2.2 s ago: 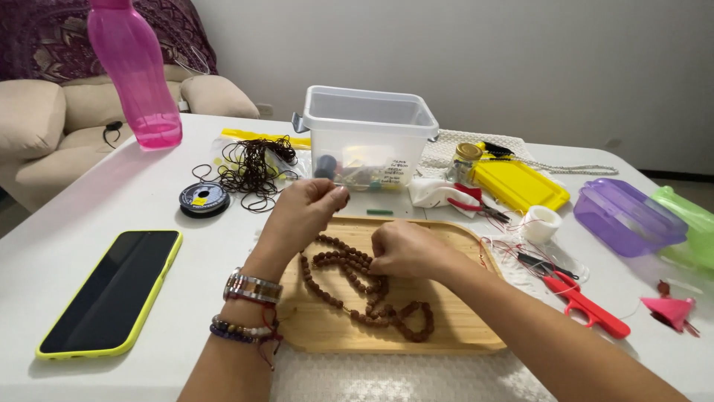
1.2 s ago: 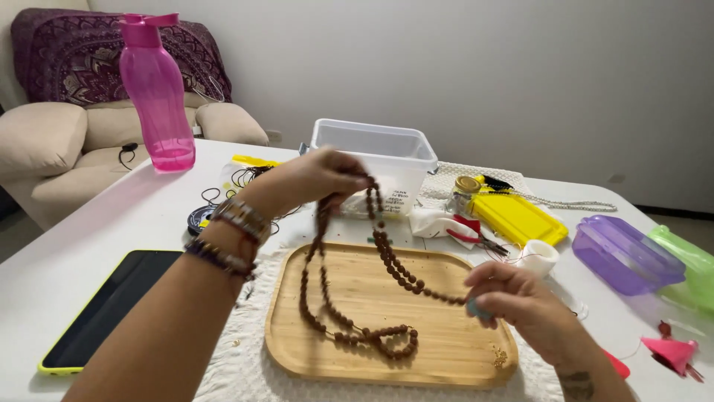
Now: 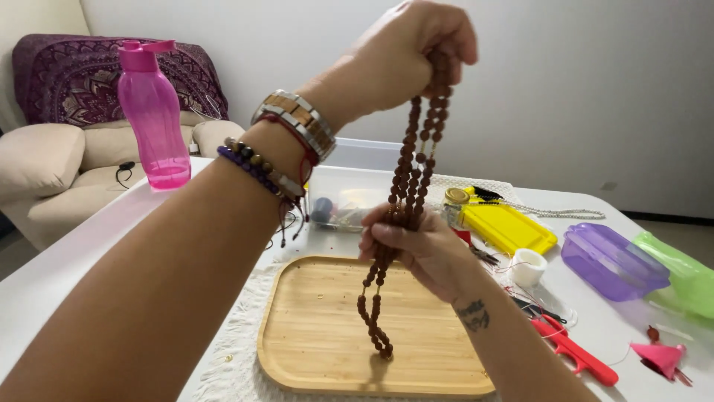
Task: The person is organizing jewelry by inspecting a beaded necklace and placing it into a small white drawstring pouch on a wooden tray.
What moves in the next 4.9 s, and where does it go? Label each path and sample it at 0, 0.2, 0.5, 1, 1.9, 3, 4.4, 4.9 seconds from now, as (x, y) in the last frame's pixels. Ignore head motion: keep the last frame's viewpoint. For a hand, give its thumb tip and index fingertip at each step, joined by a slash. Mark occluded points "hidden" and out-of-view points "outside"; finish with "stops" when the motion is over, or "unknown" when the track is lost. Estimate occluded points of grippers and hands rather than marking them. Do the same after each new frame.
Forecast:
brown beaded necklace with turquoise pendant: (407, 195) (385, 221) (362, 248) (359, 286) (358, 256) (390, 249) (408, 237) (395, 233)
left hand: (411, 76)/(464, 68) (355, 110)/(379, 102) (300, 181)/(312, 168) (353, 288)/(380, 254) (358, 220)/(365, 213) (360, 185)/(405, 201) (425, 208)/(430, 194) (372, 192)/(412, 196)
right hand: (377, 236)/(366, 227) (376, 274)/(365, 264) (382, 279)/(366, 275) (401, 263)/(376, 261) (393, 316)/(371, 305) (395, 186)/(381, 206) (380, 227)/(389, 218) (364, 214)/(375, 211)

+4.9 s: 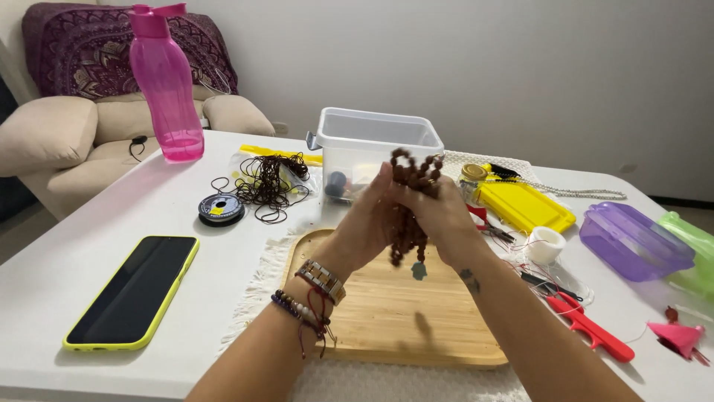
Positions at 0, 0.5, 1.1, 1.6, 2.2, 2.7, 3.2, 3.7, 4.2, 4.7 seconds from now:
brown beaded necklace with turquoise pendant: (412, 207) (393, 242) (377, 229) (370, 234) (392, 252) (382, 237) (377, 240) (373, 240) stops
white drawstring pouch: (439, 208) (439, 208) (439, 208) (439, 208) (439, 208) (439, 208) (439, 208) (431, 207) (517, 167) (503, 189)
left hand: (390, 162)/(430, 168) (419, 230)/(417, 228) (380, 190)/(396, 194) (380, 204)/(383, 209) (408, 209)/(425, 219) (395, 218)/(405, 210) (393, 218)/(402, 209) (390, 220)/(399, 214) (393, 220)/(402, 211) (392, 215)/(398, 208)
right hand: (380, 187)/(391, 184) (382, 194)/(378, 199) (404, 297)/(397, 293) (431, 259)/(421, 251) (386, 220)/(407, 225) (475, 312)/(476, 292) outside (438, 220)/(433, 213) (540, 146)/(541, 142) (520, 155)/(520, 157)

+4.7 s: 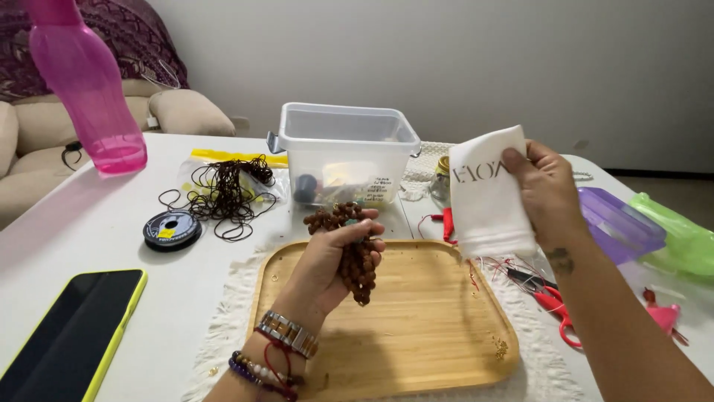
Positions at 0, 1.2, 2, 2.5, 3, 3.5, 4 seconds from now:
brown beaded necklace with turquoise pendant: (353, 248) (373, 258) (429, 292) (527, 334) (441, 215) (431, 227) (407, 202)
white drawstring pouch: (491, 195) (390, 339) (390, 339) (398, 296) (377, 296) (388, 282) (361, 274)
left hand: (370, 225)/(376, 216) (402, 244)/(398, 234) (426, 244)/(420, 280) (417, 341)/(417, 334) (389, 243)/(395, 256) (385, 261)/(384, 233) (355, 218)/(364, 208)
right hand: (501, 151)/(501, 154) (409, 242)/(379, 246) (422, 281)/(409, 264) (522, 321)/(497, 302) (434, 215)/(403, 194) (411, 232)/(399, 229) (392, 209)/(389, 194)

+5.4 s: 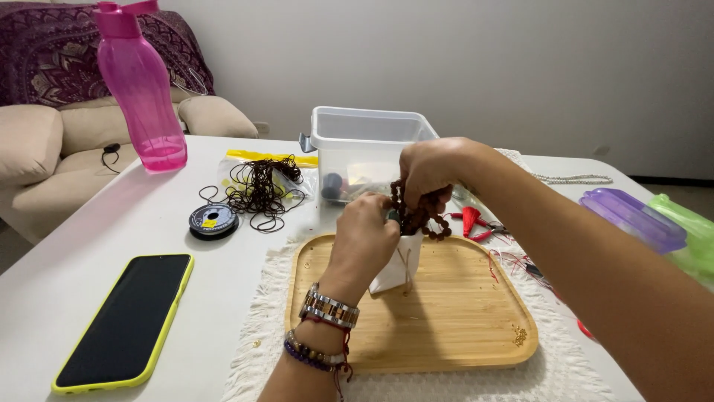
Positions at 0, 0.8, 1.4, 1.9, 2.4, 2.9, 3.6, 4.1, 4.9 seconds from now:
white drawstring pouch: (397, 260) (383, 239) (407, 231) (414, 242) (423, 227) (445, 216) (413, 189) (501, 198) (442, 249)
left hand: (390, 225)/(396, 212) (377, 201)/(378, 182) (386, 189)/(385, 180) (435, 258)/(402, 184) (421, 234)/(430, 213) (455, 252)/(439, 212) (446, 217)/(447, 219) (487, 225)/(479, 189) (429, 225)/(428, 211)
right hand: (412, 207)/(414, 205) (406, 256)/(394, 215) (430, 215)/(423, 207) (434, 222)/(431, 211) (423, 265)/(422, 228) (430, 241)/(437, 216) (448, 228)/(424, 192) (456, 223)/(453, 202) (429, 260)/(426, 235)

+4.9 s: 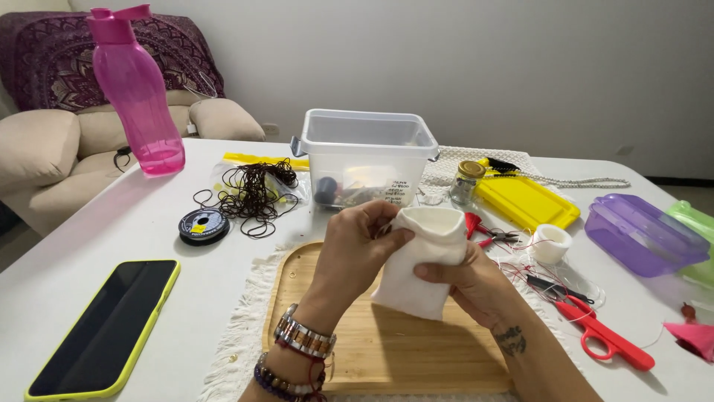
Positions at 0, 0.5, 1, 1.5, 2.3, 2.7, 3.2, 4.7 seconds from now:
white drawstring pouch: (422, 262) (442, 298) (422, 289) (420, 295) (422, 312) (425, 314) (428, 316) (425, 287)
left hand: (409, 237)/(408, 222) (420, 304)/(409, 279) (395, 228)/(390, 242) (343, 237)/(343, 240) (402, 279)/(392, 278) (397, 271)/(388, 277) (401, 274)/(414, 275) (421, 319)/(412, 311)
right hand: (413, 272)/(412, 245) (415, 343)/(426, 238) (390, 247)/(402, 261) (425, 269)/(421, 280) (408, 271)/(391, 280) (407, 271)/(412, 261) (425, 275)/(426, 280) (436, 259)/(422, 252)

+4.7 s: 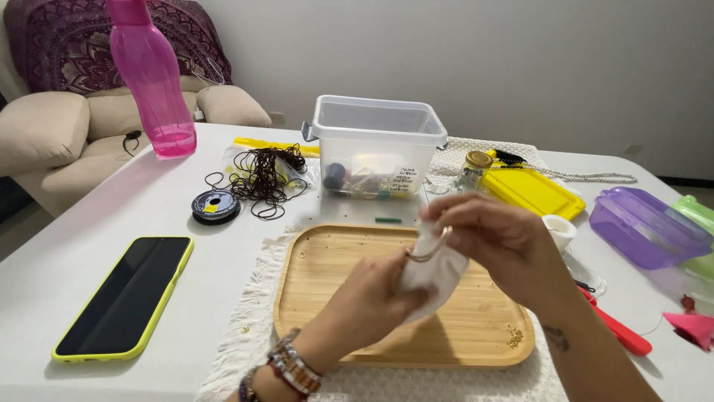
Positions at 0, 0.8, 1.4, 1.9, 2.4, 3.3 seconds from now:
white drawstring pouch: (433, 268) (414, 270) (405, 260) (392, 259) (398, 276) (391, 279)
left hand: (430, 295)/(422, 288) (414, 225)/(405, 240) (391, 220)/(372, 216) (393, 283)/(358, 218) (449, 335)/(419, 264) unknown
right hand: (448, 237)/(435, 230) (428, 245)/(417, 236) (412, 244)/(420, 231) (419, 272)/(429, 223) (449, 286)/(451, 255) (498, 355)/(503, 353)

